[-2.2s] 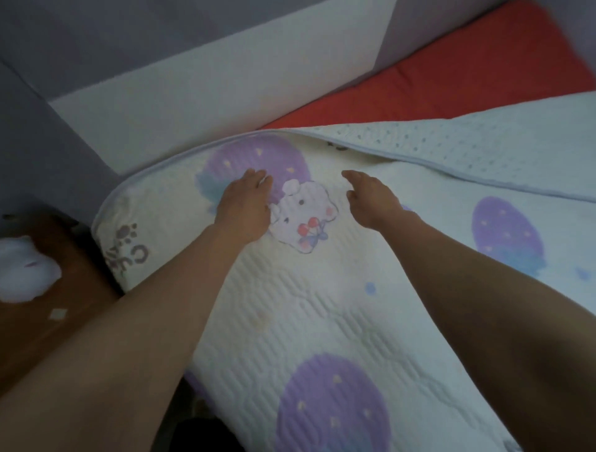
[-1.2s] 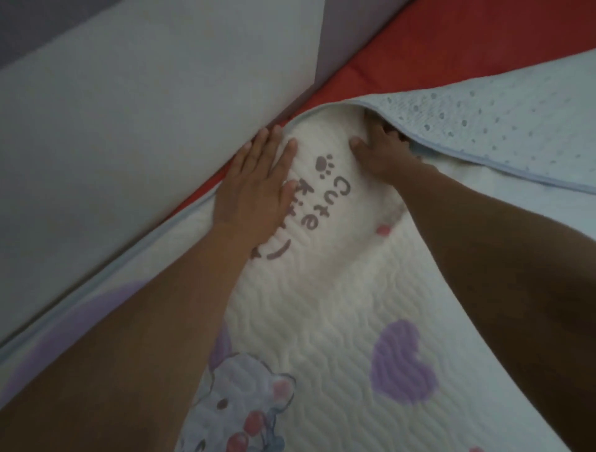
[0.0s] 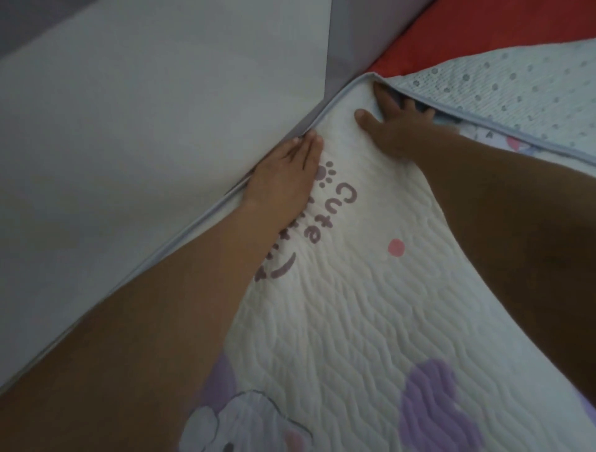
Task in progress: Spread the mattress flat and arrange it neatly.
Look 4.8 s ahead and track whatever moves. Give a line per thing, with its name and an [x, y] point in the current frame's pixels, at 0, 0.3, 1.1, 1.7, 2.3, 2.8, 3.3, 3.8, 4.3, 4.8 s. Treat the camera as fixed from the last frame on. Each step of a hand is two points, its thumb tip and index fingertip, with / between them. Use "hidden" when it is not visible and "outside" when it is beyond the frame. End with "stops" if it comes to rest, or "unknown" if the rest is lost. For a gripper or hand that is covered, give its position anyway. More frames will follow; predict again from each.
white mattress pad with purple strawberry print: [363, 289] [378, 303] [445, 280] [448, 242] [491, 151] [487, 116] [497, 108] [513, 96] [537, 94] [532, 57]
left hand: [305, 167]/[319, 126] [302, 164]/[319, 125] [425, 181]/[439, 144] [435, 147]/[439, 116] [460, 82]/[459, 42] [470, 39]/[468, 2] [464, 45]/[464, 7] [501, 8]/outside [487, 21]/outside [484, 24]/outside
right hand: [354, 112]/[376, 84] [389, 129]/[397, 102] [445, 217]/[469, 186] [477, 166]/[506, 137] [529, 13]/outside [494, 2]/outside [507, 4]/outside [509, 1]/outside outside outside

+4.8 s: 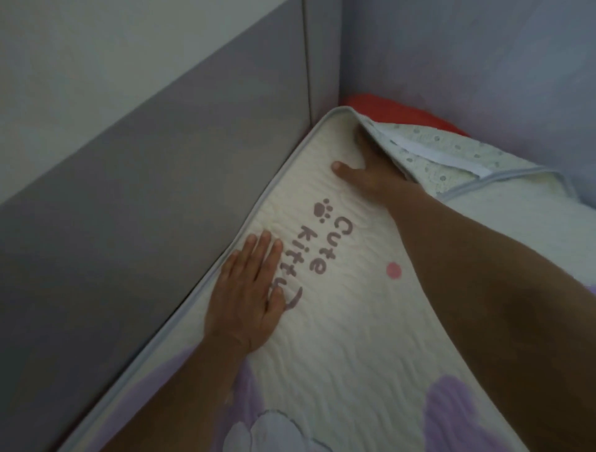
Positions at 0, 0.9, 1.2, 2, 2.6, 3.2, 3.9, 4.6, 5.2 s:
white mattress pad with purple strawberry print: [354, 308] [375, 271] [366, 267] [364, 248] [361, 255] [360, 252] [402, 274] [334, 369] [334, 369]
left hand: [275, 288]/[274, 242] [296, 242]/[293, 204] [296, 243]/[294, 203] [297, 242]/[294, 202] [297, 243]/[295, 203] [298, 241]/[295, 202] [297, 241]/[293, 202] [298, 243]/[294, 202] outside/[198, 437]
right hand: [333, 163]/[361, 131] [374, 119]/[401, 81] [350, 127]/[374, 99] [377, 82]/[368, 76] [346, 96]/[358, 107] [352, 95]/[371, 104] [326, 192]/[336, 166] [316, 373]/[339, 331] [318, 373]/[341, 330]

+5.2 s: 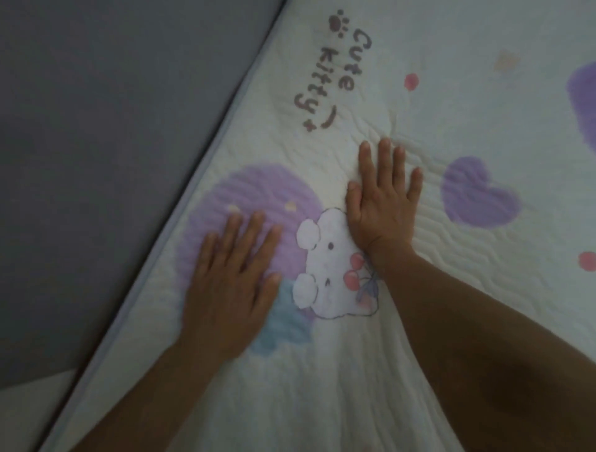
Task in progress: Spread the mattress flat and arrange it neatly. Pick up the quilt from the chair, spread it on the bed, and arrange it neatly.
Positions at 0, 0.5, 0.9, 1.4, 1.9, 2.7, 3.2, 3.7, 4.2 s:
left hand: [272, 271]/[272, 223] [240, 292]/[237, 248] [242, 297]/[239, 252] [243, 295]/[240, 248] outside outside outside unknown
right hand: [355, 184]/[369, 147] [352, 265]/[363, 222] [318, 437]/[339, 385] [318, 428]/[339, 380] [320, 435]/[341, 380] outside outside unknown

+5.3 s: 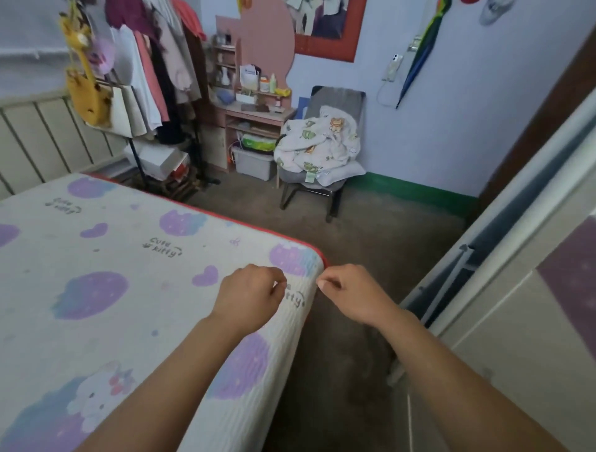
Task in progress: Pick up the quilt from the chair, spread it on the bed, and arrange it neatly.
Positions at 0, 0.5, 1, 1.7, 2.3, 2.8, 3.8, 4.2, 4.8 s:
white quilt with cartoon animal print: [317, 144] [317, 144] [317, 144] [317, 144] [317, 144] [321, 146] [293, 77] [256, 45] [202, 39]
left hand: [283, 275]/[287, 277] [337, 182]/[334, 189] [361, 139]/[357, 145] [338, 110]/[336, 114] [321, 123]/[313, 118] [319, 136]/[305, 134] unknown
right hand: [322, 283]/[324, 296] [358, 187]/[356, 193] [373, 144]/[377, 149] [354, 114]/[357, 117] [333, 122]/[340, 113] [329, 134]/[330, 130] [305, 67]/[304, 59] [271, 34]/[265, 25] [212, 16]/[196, 4]

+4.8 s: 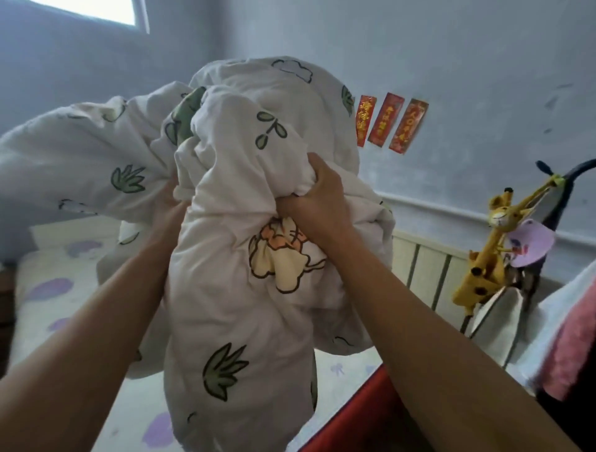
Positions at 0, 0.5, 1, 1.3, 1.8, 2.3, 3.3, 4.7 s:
white quilt with cartoon animal print: [237, 228] [227, 202] [233, 217] [234, 235] [242, 306] [244, 319] [243, 332] [253, 326]
left hand: [212, 188]/[203, 183] [212, 175]/[201, 167] [224, 193]/[208, 183] [228, 217]/[221, 209] [230, 287]/[213, 282] [247, 302]/[241, 302] [213, 399]/[192, 398] [226, 327]/[197, 322]
right hand: [272, 202]/[289, 175] [249, 179]/[260, 167] [254, 193]/[255, 182] [254, 213]/[251, 202] [264, 271]/[258, 265] [266, 292]/[260, 290] [236, 367]/[216, 356] [266, 321]/[251, 310]

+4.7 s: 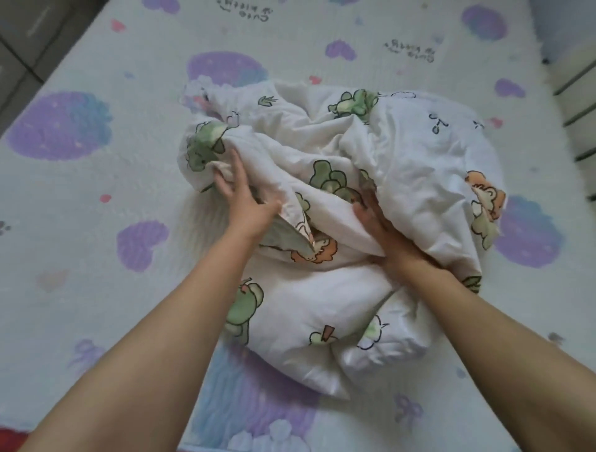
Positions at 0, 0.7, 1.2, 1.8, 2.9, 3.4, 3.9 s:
white quilt with cartoon animal print: [345, 224] [355, 209] [505, 177] hidden outside outside outside
left hand: [281, 200]/[233, 147] [357, 172]/[356, 180] outside unknown
right hand: [369, 241]/[356, 202] [433, 219]/[403, 184] unknown

